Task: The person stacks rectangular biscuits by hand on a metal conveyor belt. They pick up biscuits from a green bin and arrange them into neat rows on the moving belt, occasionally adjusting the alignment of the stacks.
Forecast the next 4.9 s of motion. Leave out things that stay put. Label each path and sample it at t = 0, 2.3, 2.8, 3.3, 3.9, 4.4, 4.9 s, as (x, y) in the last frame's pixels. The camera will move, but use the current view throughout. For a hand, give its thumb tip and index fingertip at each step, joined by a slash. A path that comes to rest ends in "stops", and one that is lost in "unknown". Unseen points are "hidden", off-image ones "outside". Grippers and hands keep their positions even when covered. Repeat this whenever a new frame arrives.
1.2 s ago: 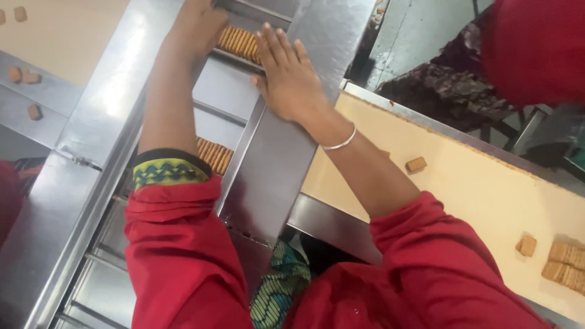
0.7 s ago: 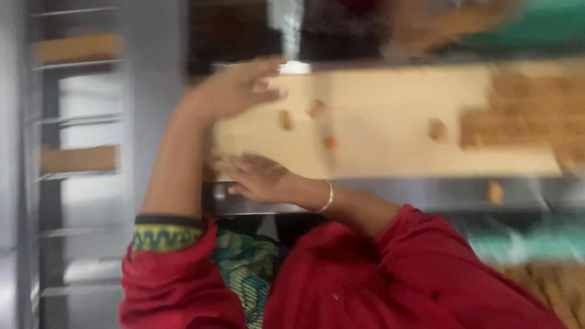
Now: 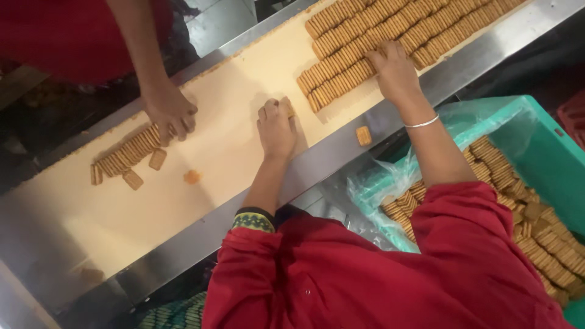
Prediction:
row of stacked biscuits: (343, 84) outside outside hidden hidden hidden hidden
left hand: (293, 121)/(285, 100) outside outside outside/(141, 319) (171, 265)/(177, 256) (171, 265)/(175, 256) (193, 246)/(197, 237)
right hand: (378, 68)/(368, 54) outside (130, 306)/(105, 293) (397, 239)/(430, 219) (460, 215)/(498, 211) (453, 190)/(486, 184) (438, 169)/(469, 158)

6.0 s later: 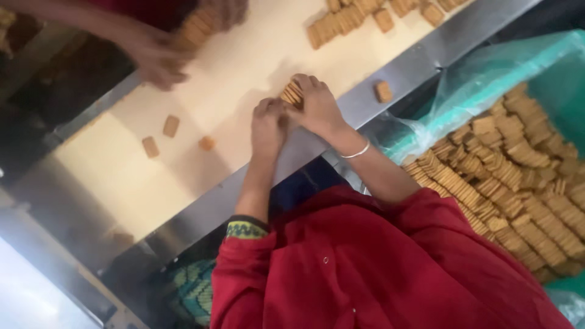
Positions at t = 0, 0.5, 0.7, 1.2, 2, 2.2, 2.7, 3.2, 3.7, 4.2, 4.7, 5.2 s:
row of stacked biscuits: (292, 94) (289, 97) (288, 96) (295, 103) (312, 106) (313, 104) (296, 108) (307, 104) (285, 101) (264, 115) (255, 118) (252, 121)
small handful of biscuits: hidden hidden hidden hidden (490, 120) (492, 117) (482, 102) hidden hidden hidden hidden hidden
left hand: (281, 118)/(280, 101) (282, 114)/(275, 89) (279, 103)/(273, 87) (288, 119)/(281, 86) (319, 111)/(306, 91) (297, 115)/(302, 91) (270, 125)/(280, 96) (313, 128)/(297, 93) (293, 108)/(280, 95) (271, 122)/(259, 111) (264, 126)/(250, 116) (261, 127)/(247, 118)
right hand: (289, 107)/(295, 78) (299, 109)/(292, 81) (301, 111)/(292, 83) (302, 108)/(299, 92) (492, 119)/(511, 122) (480, 114)/(500, 113) (468, 111)/(476, 94) (323, 104)/(314, 90) (537, 136)/(566, 120) (508, 181)/(528, 159) (512, 182)/(520, 155) (507, 179)/(522, 153)

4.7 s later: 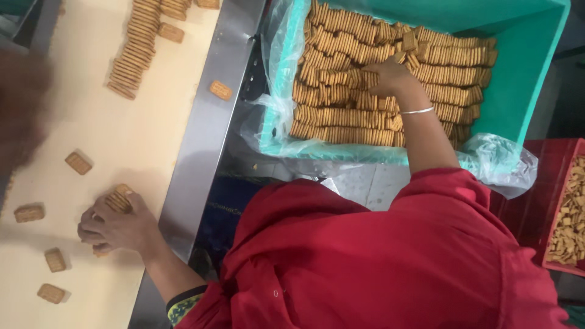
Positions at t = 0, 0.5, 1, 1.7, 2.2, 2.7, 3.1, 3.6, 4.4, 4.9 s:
row of stacked biscuits: (118, 200) (118, 204) (114, 222) (94, 232) (128, 207) (54, 281) outside outside hidden hidden
small handful of biscuits: (367, 80) (369, 77) (326, 61) hidden hidden hidden hidden hidden hidden hidden
left hand: (133, 200)/(111, 202) (132, 202)/(111, 206) (129, 214)/(95, 219) (110, 257)/(44, 255) (126, 234)/(105, 226) (57, 306)/(25, 305) outside outside outside/(54, 322) (72, 308)/(66, 302)
right hand: (374, 94)/(365, 68) (372, 93)/(366, 65) (319, 82)/(315, 53) (133, 208)/(91, 196) (161, 196)/(111, 187) (87, 274)/(47, 262) outside outside (296, 124)/(290, 108) (306, 87)/(329, 61)

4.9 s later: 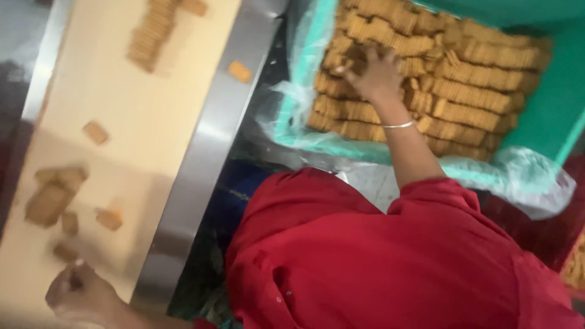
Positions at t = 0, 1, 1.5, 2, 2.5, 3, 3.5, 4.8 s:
row of stacked biscuits: (356, 62) (278, 85) (122, 198) (134, 182) (143, 170) (140, 174) (153, 168) outside
left hand: (86, 272)/(81, 266) (102, 234)/(93, 237) (146, 208)/(105, 205) (149, 195)/(111, 183) (170, 175)/(127, 168) (162, 166)/(126, 169) (158, 181)/(134, 171) outside
right hand: (339, 72)/(368, 44) (290, 100)/(285, 85) (140, 202)/(106, 193) (150, 159)/(111, 161) (154, 159)/(131, 159) (233, 78)/(223, 69) (169, 166)/(135, 148) outside

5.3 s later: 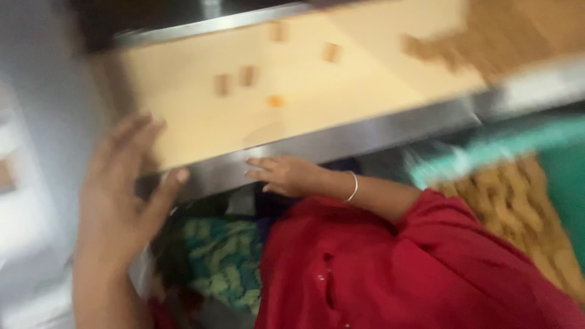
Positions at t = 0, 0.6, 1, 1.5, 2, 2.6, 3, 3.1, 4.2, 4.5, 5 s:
row of stacked biscuits: hidden (492, 194) (497, 200) (489, 200) (489, 201) (511, 196) (408, 111) (363, 99) (278, 98) stops
left hand: (181, 173)/(155, 126) (433, 176)/(447, 161) (474, 195)/(497, 178) (464, 189)/(473, 181) (467, 188)/(482, 181) (491, 184)/(504, 179) (380, 115)/(393, 96) (336, 105)/(346, 87) (259, 121)/(248, 91) stops
right hand: (265, 191)/(248, 174) (524, 195)/(532, 187) (493, 227)/(519, 204) (504, 220)/(512, 200) (496, 219)/(507, 201) (520, 211)/(530, 191) (427, 123)/(424, 96) (384, 108)/(377, 83) (317, 89)/(308, 73) (316, 89)/(306, 80) (307, 109)/(290, 74)

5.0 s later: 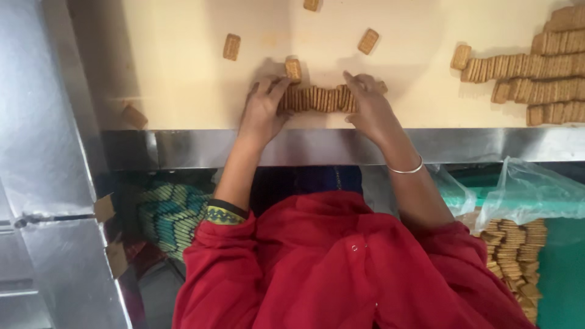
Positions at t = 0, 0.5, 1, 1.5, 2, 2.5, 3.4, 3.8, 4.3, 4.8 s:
row of stacked biscuits: (318, 99) (315, 105) outside outside hidden hidden hidden hidden hidden hidden
small bunch of biscuits: hidden hidden hidden hidden (232, 129) (264, 128) (334, 112) (343, 118) hidden hidden
small bunch of biscuits: hidden hidden hidden hidden (332, 132) (361, 124) hidden hidden hidden hidden
row of stacked biscuits: (495, 69) (495, 69) (495, 69) (495, 69) (495, 69) (495, 69) (495, 69) (495, 69) (471, 74) (377, 108)
left hand: (289, 116)/(288, 78) (298, 114)/(298, 92) outside outside (14, 92)/outside (266, 128)/(258, 119) (322, 127)/(330, 99) (333, 127)/(338, 107) (411, 91)/(418, 63) (342, 120)/(344, 88)
right hand: (349, 118)/(346, 73) (324, 120)/(329, 93) outside outside (220, 171)/(205, 151) (360, 121)/(359, 109) (328, 120)/(336, 96) (339, 124)/(341, 98) (467, 85)/(480, 57) (390, 115)/(402, 78)

